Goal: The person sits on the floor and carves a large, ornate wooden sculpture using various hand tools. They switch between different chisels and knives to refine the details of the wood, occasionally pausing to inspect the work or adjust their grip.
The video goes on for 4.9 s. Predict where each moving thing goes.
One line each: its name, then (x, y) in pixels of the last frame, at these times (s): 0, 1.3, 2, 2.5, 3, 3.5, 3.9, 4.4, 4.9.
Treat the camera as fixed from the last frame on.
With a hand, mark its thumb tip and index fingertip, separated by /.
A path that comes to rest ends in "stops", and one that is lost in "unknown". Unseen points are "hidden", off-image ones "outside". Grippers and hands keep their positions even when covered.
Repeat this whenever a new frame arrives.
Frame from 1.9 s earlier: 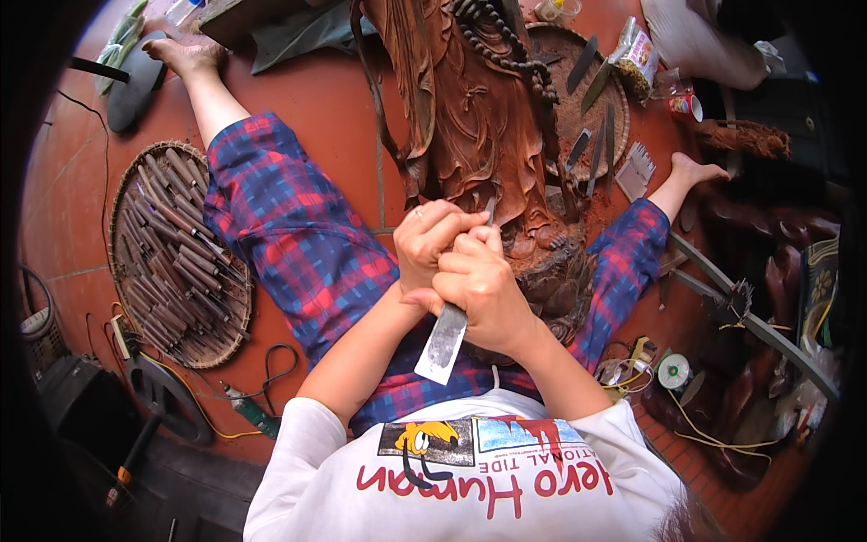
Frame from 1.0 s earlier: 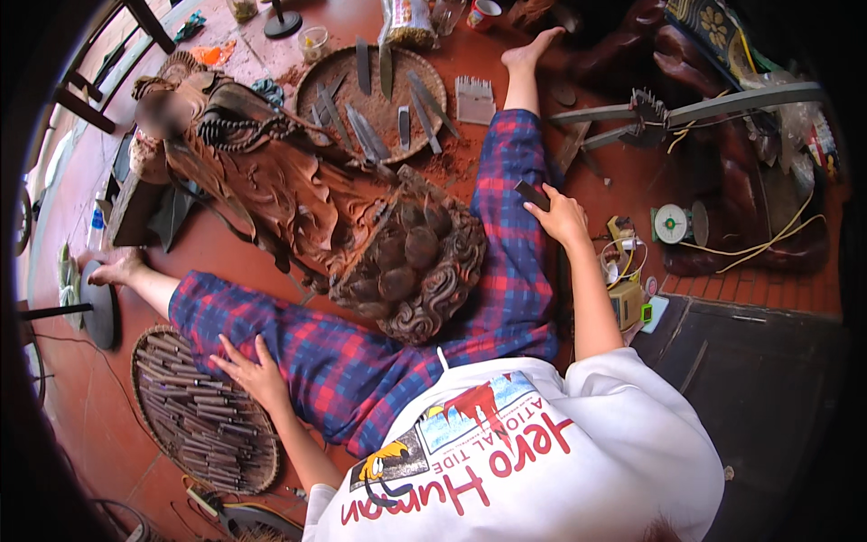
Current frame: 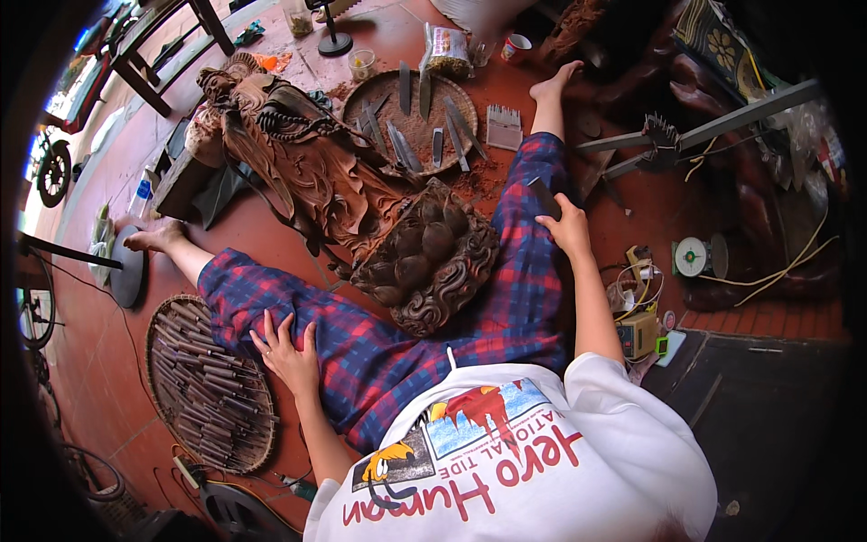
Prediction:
long flat steel carving blade: (550, 206) (297, 205) (244, 323) (278, 335) (324, 291) (329, 262) (326, 272) (323, 279) (325, 298)
left hand: (305, 325)/(282, 316) (326, 307)/(309, 301) (326, 307)/(303, 294) (315, 293)/(288, 271) (364, 249)/(351, 238) (366, 231)/(345, 219) (366, 236)/(351, 226) (354, 250)/(349, 235) (192, 323)/(162, 336)
right hand: (536, 219)/(552, 204) (305, 224)/(311, 206) (261, 332)/(253, 313) (299, 349)/(268, 346) (333, 329)/(348, 303) (329, 299)/(348, 277) (315, 295)/(338, 282) (303, 293)/(324, 282) (312, 321)/(334, 303)

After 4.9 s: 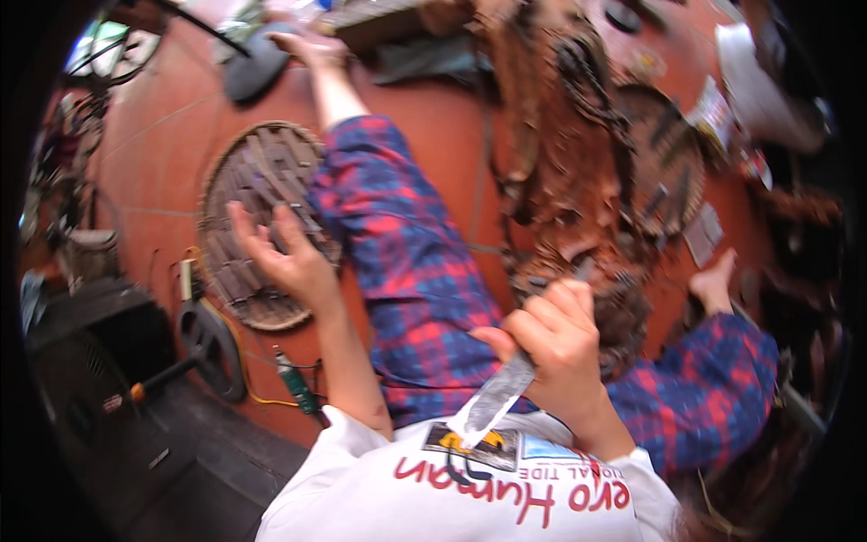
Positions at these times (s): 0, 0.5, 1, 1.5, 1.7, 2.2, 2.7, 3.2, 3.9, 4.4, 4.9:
long flat steel carving blade: (526, 359) (470, 393) (655, 340) (751, 281) (720, 209) (662, 193) stops
short dark steel scraper blade: (650, 198) (650, 198) (650, 198) (650, 198) (650, 198) (650, 198) (650, 198) (681, 186) (667, 271) (700, 312) (752, 281)
left hand: (301, 209)/(252, 200) (453, 332)/(418, 291) (453, 294)/(431, 260) (455, 274)/(439, 247) (455, 273)/(440, 249) (455, 274)/(439, 253) (458, 270)/(443, 252) (461, 272)/(448, 252) (566, 274)/(556, 275) unknown
right hand: (473, 339)/(511, 341) (457, 382)/(469, 376) (619, 312)/(558, 287) (756, 246)/(728, 226) (685, 200)/(689, 212) (631, 188)/(643, 185) (640, 202)/(645, 211) (665, 173)/(670, 180) (666, 260)/(657, 246) (671, 297)/(681, 277) (751, 254)/(730, 257)

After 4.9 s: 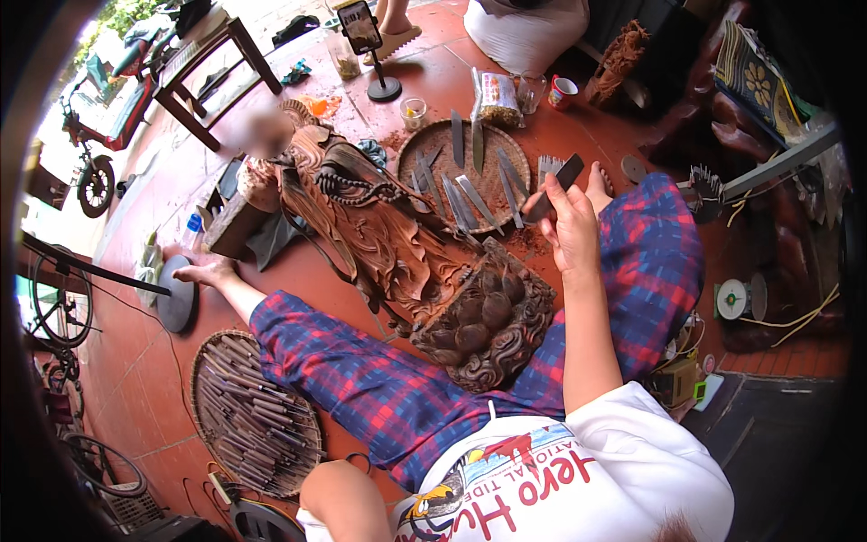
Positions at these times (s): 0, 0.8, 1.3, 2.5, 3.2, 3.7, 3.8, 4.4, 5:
short dark steel scraper blade: (553, 188) (484, 249) (438, 291) (434, 293) (433, 297) (430, 297) (437, 295) stops
right hand: (553, 170)/(545, 189) (496, 227)/(476, 245) (448, 286)/(430, 264) (436, 299)/(435, 293) stops

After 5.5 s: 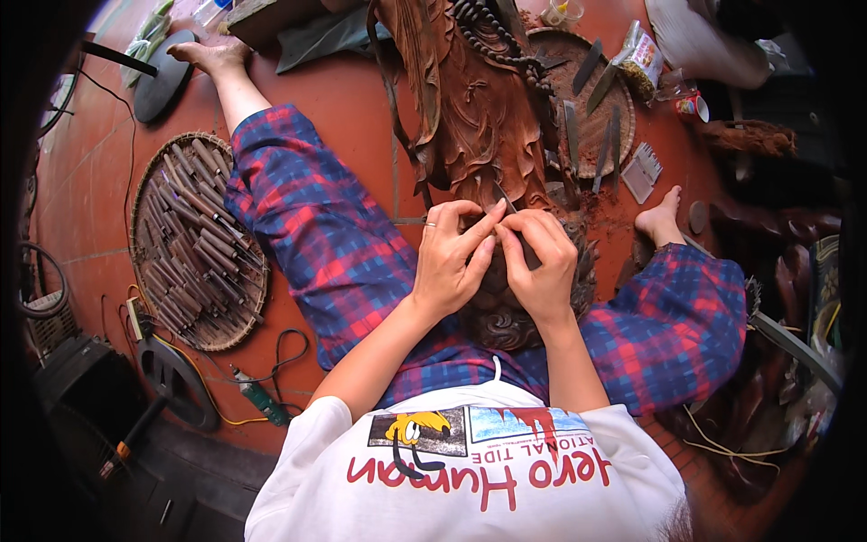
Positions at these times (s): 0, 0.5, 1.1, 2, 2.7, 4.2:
short dark steel scraper blade: (516, 222) (505, 245) (525, 215) (631, 152) (579, 153) (586, 155)
left hand: (487, 240)/(499, 203) (491, 290)/(487, 296) (445, 207)/(450, 214) (436, 207)/(441, 215) (429, 201)/(432, 208) (554, 432)/(544, 424)
right hand: (506, 228)/(506, 222) (510, 276)/(502, 231) (505, 202)/(527, 214) (606, 150)/(626, 147) (579, 145)/(592, 139) (535, 68)/(533, 70)

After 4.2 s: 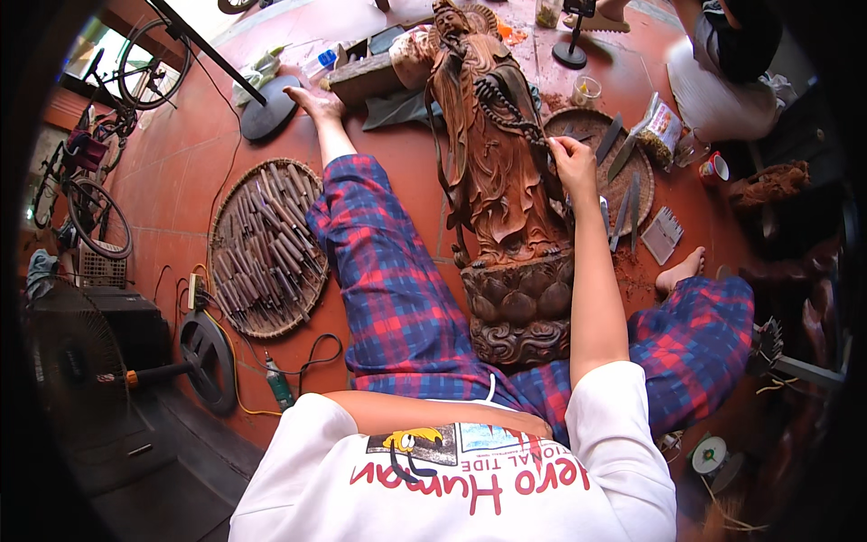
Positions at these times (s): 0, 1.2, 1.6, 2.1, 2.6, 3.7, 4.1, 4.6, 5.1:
round-ended steel scraper blade: (582, 195) (582, 195) (582, 195) (582, 195) (582, 195) (617, 204) (601, 261) (560, 255) (555, 248)
left hand: (543, 466)/(535, 458) (412, 186)/(425, 190) (446, 183)/(442, 177) (433, 183)/(438, 181) (419, 188)/(432, 180) (426, 189)/(430, 182) (481, 241)/(484, 228) (537, 279)/(535, 231) (536, 275)/(534, 234)
right hand: (550, 138)/(552, 141) (560, 164)/(557, 155) (563, 163)/(560, 153) (553, 158)/(550, 152) (620, 210)/(621, 210) (620, 193)/(616, 174) (592, 253)/(584, 238) (546, 241)/(556, 235) (538, 231)/(552, 240)

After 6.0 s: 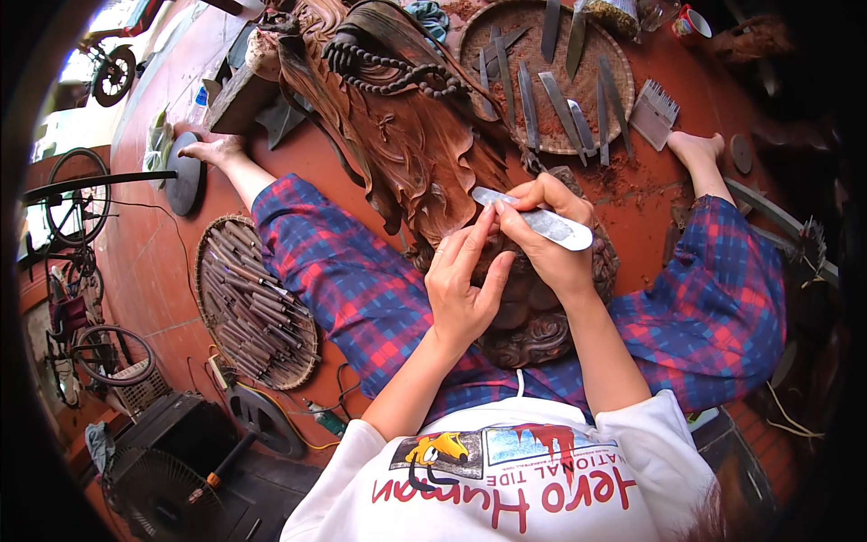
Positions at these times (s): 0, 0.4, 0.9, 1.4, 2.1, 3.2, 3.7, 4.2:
round-ended steel scraper blade: (532, 218) (531, 218) (534, 214) (534, 232) (525, 227) (536, 226) (533, 226) (540, 234)
left hand: (511, 255)/(491, 207) (511, 254)/(489, 206) (511, 255)/(490, 204) (623, 276)/(621, 210) (613, 253)/(591, 208) (615, 243)/(590, 200) (611, 243)/(582, 199) (616, 256)/(591, 214)
right hand: (501, 206)/(517, 211) (499, 204)/(517, 210) (501, 199)/(518, 207) (535, 219)/(537, 220) (535, 217)/(538, 220) (553, 218)/(559, 220) (550, 219)/(558, 221) (545, 222)/(556, 223)

